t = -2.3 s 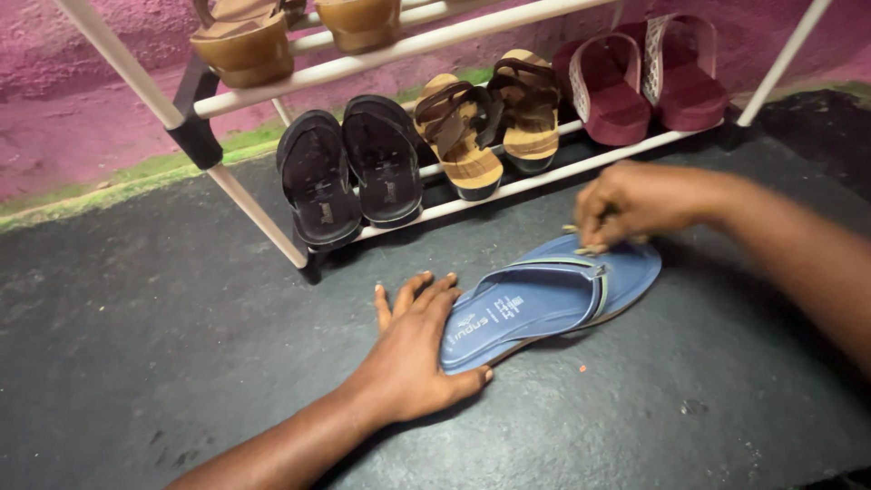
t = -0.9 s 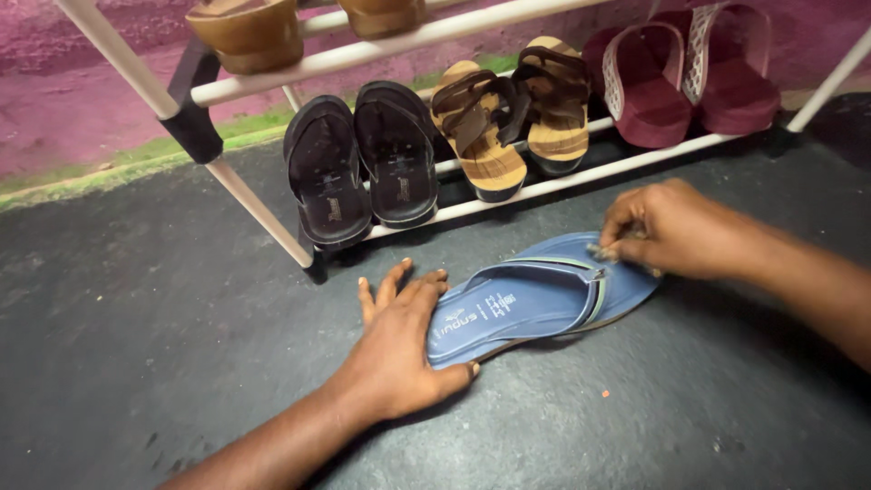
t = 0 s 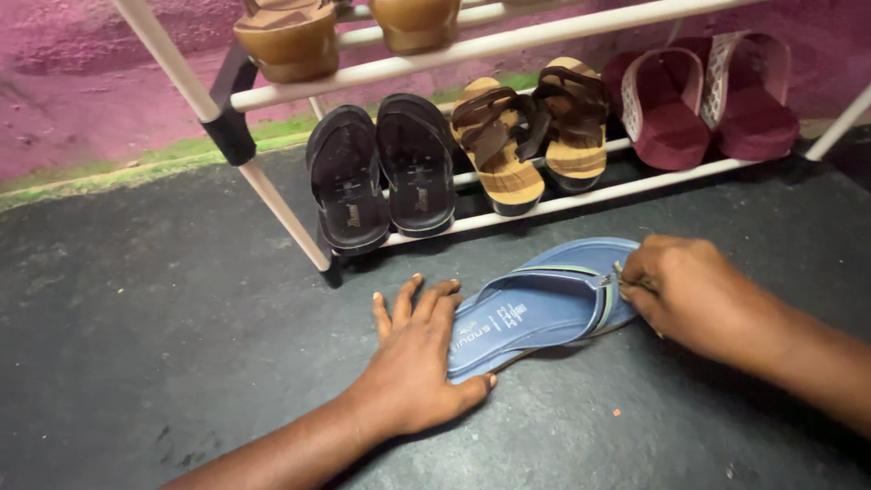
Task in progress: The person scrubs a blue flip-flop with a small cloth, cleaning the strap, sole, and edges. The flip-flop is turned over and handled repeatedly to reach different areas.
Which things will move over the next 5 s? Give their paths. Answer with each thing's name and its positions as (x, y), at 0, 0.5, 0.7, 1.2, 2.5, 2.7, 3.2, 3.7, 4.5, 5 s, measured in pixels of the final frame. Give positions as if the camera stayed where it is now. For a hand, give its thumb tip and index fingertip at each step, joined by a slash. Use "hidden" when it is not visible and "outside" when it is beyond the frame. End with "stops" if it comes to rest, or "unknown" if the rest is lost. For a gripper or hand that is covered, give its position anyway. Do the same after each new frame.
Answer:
blue flip-flop: (547, 304) (548, 302) (544, 302) (542, 299) (557, 323) (571, 306) (585, 313) (565, 314) (555, 303) (560, 304)
small crumpled olive cloth: (629, 278) (623, 237) (612, 253) hidden (561, 258) (638, 237) (658, 224) (632, 235) (543, 288) (539, 299)
left hand: (485, 385)/(450, 298) (485, 385)/(451, 297) (486, 384)/(449, 296) (485, 381)/(448, 294) (502, 399)/(494, 307) (502, 402)/(495, 308) (491, 386)/(504, 317) (492, 393)/(495, 310) (492, 381)/(463, 294) (499, 389)/(481, 303)
right hand: (628, 274)/(631, 262) (627, 258)/(629, 248) (625, 262)/(627, 249) (622, 278)/(625, 267) (592, 278)/(574, 266) (631, 237)/(617, 223) (665, 224)/(647, 212) (636, 241)/(609, 223) (557, 328)/(543, 304) (546, 320)/(545, 303)

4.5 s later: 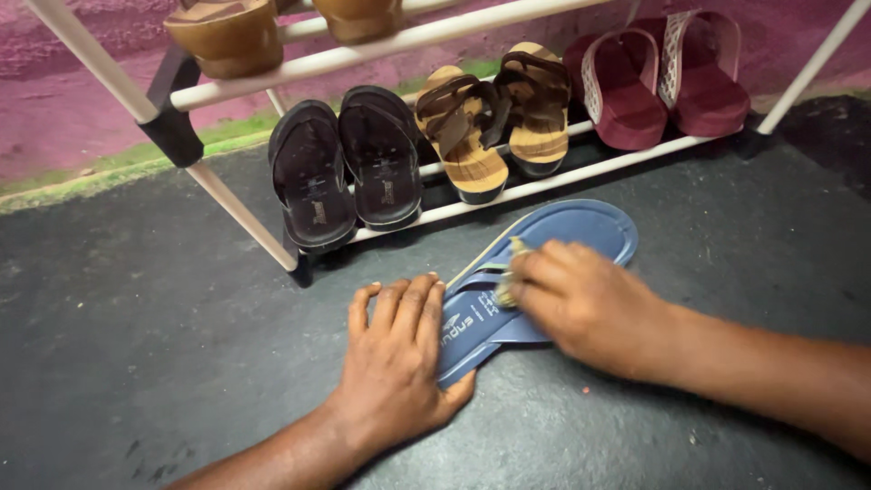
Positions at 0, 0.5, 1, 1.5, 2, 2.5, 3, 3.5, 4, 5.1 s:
blue flip-flop: (524, 289) (529, 289) (518, 282) (523, 295) (511, 287) (530, 296) (522, 292) (519, 289) (524, 292) (502, 269)
small crumpled olive cloth: (512, 275) (506, 286) (584, 230) (560, 214) (572, 238) (593, 245) (593, 271) (596, 270) (590, 242) (668, 238)
left hand: (466, 370)/(433, 285) (473, 377)/(450, 293) (472, 363)/(434, 300) (470, 372)/(442, 304) (467, 367)/(444, 307) (469, 374)/(433, 299) (462, 373)/(429, 299) (456, 371)/(426, 296) (459, 370)/(427, 296) (482, 362)/(440, 259)
right hand: (527, 314)/(513, 291) (515, 306)/(512, 289) (574, 236)/(577, 225) (570, 239)/(555, 217) (573, 243)/(548, 221) (597, 245)/(581, 226) (589, 267)/(568, 244) (597, 282)/(566, 247) (595, 247)/(566, 242) (520, 335)/(509, 236)

